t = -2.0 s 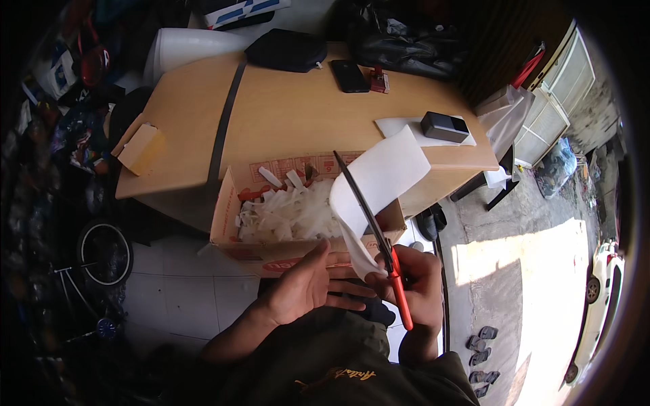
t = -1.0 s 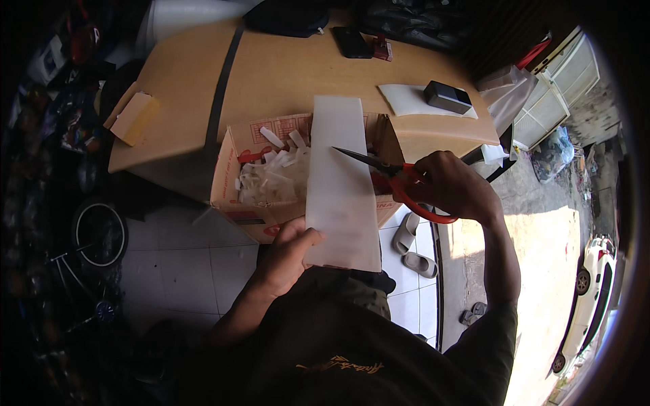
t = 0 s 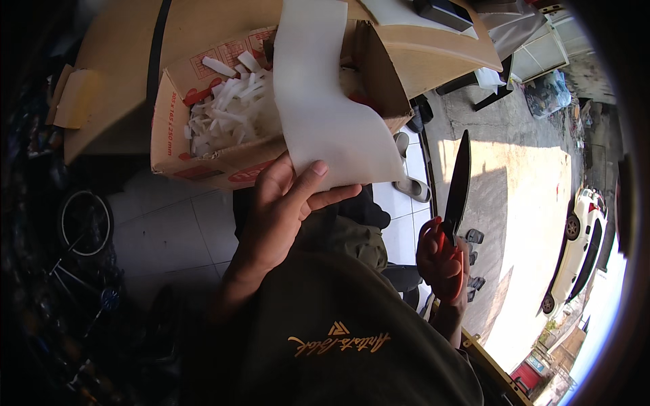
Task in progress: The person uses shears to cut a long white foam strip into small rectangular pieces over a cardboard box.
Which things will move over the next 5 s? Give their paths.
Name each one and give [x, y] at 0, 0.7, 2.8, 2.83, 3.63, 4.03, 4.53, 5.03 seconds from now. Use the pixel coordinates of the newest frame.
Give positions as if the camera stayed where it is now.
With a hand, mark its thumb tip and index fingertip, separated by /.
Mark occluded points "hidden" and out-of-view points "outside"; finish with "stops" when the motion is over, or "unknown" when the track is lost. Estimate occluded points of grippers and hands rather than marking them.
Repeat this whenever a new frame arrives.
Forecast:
red-handled shears: [448, 229] [383, 261] [372, 240] [374, 242] [372, 237] [376, 238] [378, 240] [377, 243]
long white foam strip: [320, 101] [335, 110] [343, 119] [343, 121] [344, 134] [347, 143] [345, 156] [343, 169]
left hand: [322, 160]/[341, 148] [326, 163]/[326, 160] [350, 179]/[348, 171] [351, 181]/[349, 173] [353, 175]/[349, 167] [350, 173]/[348, 165] [352, 186]/[349, 174] [353, 185]/[349, 177]
right hand: [452, 252]/[427, 241] [373, 312]/[372, 267] [365, 283]/[367, 263] [364, 283]/[366, 262] [362, 272]/[365, 258] [369, 271]/[364, 252] [367, 273]/[365, 252] [374, 273]/[367, 254]

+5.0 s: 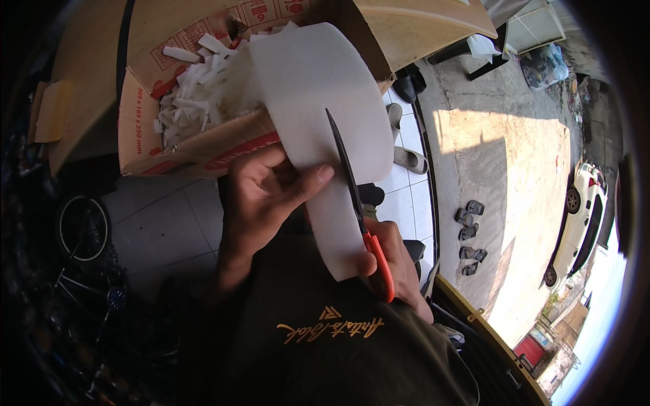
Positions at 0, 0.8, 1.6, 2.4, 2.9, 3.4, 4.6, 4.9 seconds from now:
red-handled shears: [364, 227] [365, 220] [362, 219] [359, 219] [359, 218] [359, 221] [333, 212] [321, 225]
long white foam strip: [317, 147] [325, 151] [323, 181] [323, 185] [320, 197] [326, 210] [306, 239] [304, 256]
left hand: [328, 165]/[325, 156] [336, 170]/[334, 159] [323, 159]/[321, 147] [318, 149]/[315, 140] [318, 156]/[316, 144] [317, 165]/[316, 154] [290, 169]/[293, 138] [277, 193]/[280, 143]
right hand: [358, 266]/[356, 238] [351, 258]/[357, 236] [344, 257]/[355, 235] [336, 242]/[351, 227] [349, 263]/[356, 234] [339, 254]/[349, 222] [324, 250]/[336, 226] [319, 268]/[332, 248]

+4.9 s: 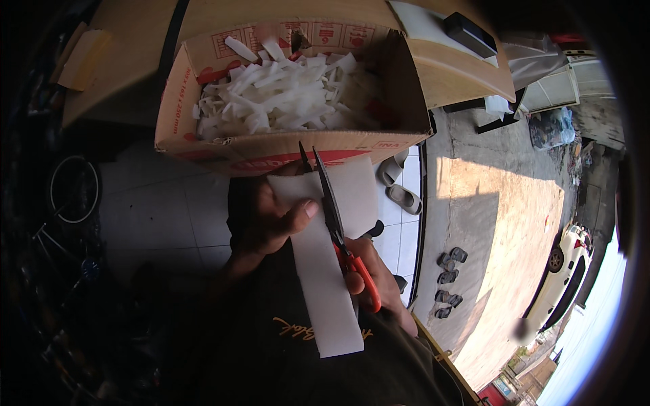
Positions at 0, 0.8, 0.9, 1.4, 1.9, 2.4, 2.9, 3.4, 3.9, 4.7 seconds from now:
red-handled shears: [341, 244] [323, 152] [319, 93] [300, 66] [302, 60] [298, 43] outside [479, 9] [528, 104] [484, 150]
long white foam strip: [319, 269] [278, 182] [294, 144] [333, 130] [318, 132] [339, 142] [257, 157] [204, 189] hidden hidden
white foam strip offcut: hidden hidden hidden hidden hidden [398, 137] [398, 137] [382, 103] [344, 12] [252, 74]
left hand: [308, 208]/[316, 162] [254, 104]/[261, 84] [252, 54]/[266, 48] [248, 47]/[277, 28] [267, 68]/[285, 44] [263, 56]/[279, 46] [220, 61]/[233, 40] [349, 93]/[377, 83] [258, 50]/[257, 40] [327, 97]/[353, 80]
right hand: [339, 281]/[342, 266] [344, 179]/[337, 200] [349, 94]/[346, 163] [302, 30]/[348, 109] [325, 0]/[370, 111] outside/[362, 87] outside/[380, 34] [512, 23]/[479, 58] [546, 117]/[512, 140] [516, 176]/[455, 195]

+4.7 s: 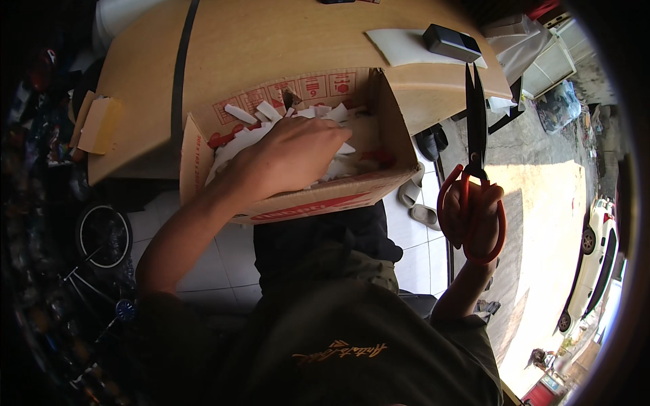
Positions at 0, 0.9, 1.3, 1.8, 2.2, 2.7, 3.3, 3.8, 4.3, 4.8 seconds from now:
red-handled shears: [475, 171] [379, 227] [371, 226] [370, 222] [368, 214] [374, 218] [369, 225] stops
long white foam strip: hidden [275, 186] [265, 214] [262, 219] [259, 212] [257, 210] [261, 215] [258, 215] [256, 221] [255, 221]
white foam strip offcut: [254, 140] [294, 134] stops
left hand: [323, 149]/[345, 128] [310, 166]/[308, 153] [311, 172]/[308, 173] [311, 174]/[311, 182] [302, 173]/[306, 179] [289, 173]/[293, 178] [293, 168]/[296, 173] [291, 172]/[292, 183] [299, 173]/[298, 185] [298, 174]/[295, 186]
right hand: [508, 191]/[455, 219] [370, 283]/[384, 248] [354, 272]/[383, 251] [356, 270]/[381, 250] [362, 258]/[380, 243] [356, 251]/[388, 252] [356, 279]/[379, 247] [360, 267]/[382, 255] [350, 273]/[381, 253] [367, 256]/[380, 253]

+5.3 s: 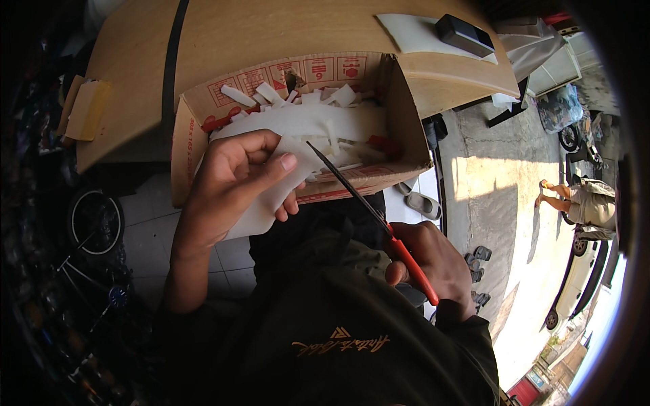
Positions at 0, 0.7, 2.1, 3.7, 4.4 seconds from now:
red-handled shears: [388, 227] [381, 220] [376, 225] stops
long white foam strip: [259, 213] [259, 211] [234, 234] stops
left hand: [295, 157]/[298, 165] [301, 170]/[294, 162] [299, 165]/[297, 167] stops
right hand: [370, 281]/[395, 253] [377, 258]/[391, 258] [363, 276]/[387, 249] stops

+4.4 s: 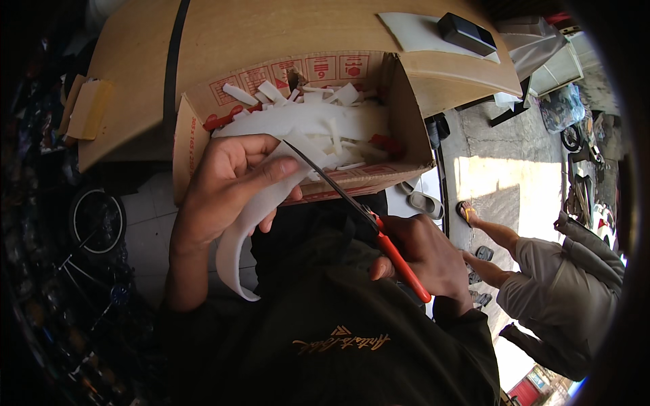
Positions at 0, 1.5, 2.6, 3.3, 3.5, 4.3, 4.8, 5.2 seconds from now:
red-handled shears: [374, 223] [382, 213] [387, 220] [384, 219] [406, 219] [405, 212] [450, 88] [444, 90]
long white foam strip: [238, 229] [254, 225] [241, 233] [234, 225] [213, 200] [216, 226] [229, 211] [239, 200]
left hand: [297, 162]/[299, 166] [294, 173]/[292, 173] [312, 159]/[310, 165] [306, 152]/[305, 161] [243, 120]/[252, 122] [250, 119]/[239, 141] [264, 123]/[266, 142] [257, 128]/[270, 131]
right hand: [359, 274]/[391, 244] [377, 240]/[404, 247] [377, 273]/[404, 245] [376, 277]/[393, 242] [402, 272]/[401, 243] [404, 253]/[402, 243] [450, 84]/[453, 120] [443, 88]/[447, 123]

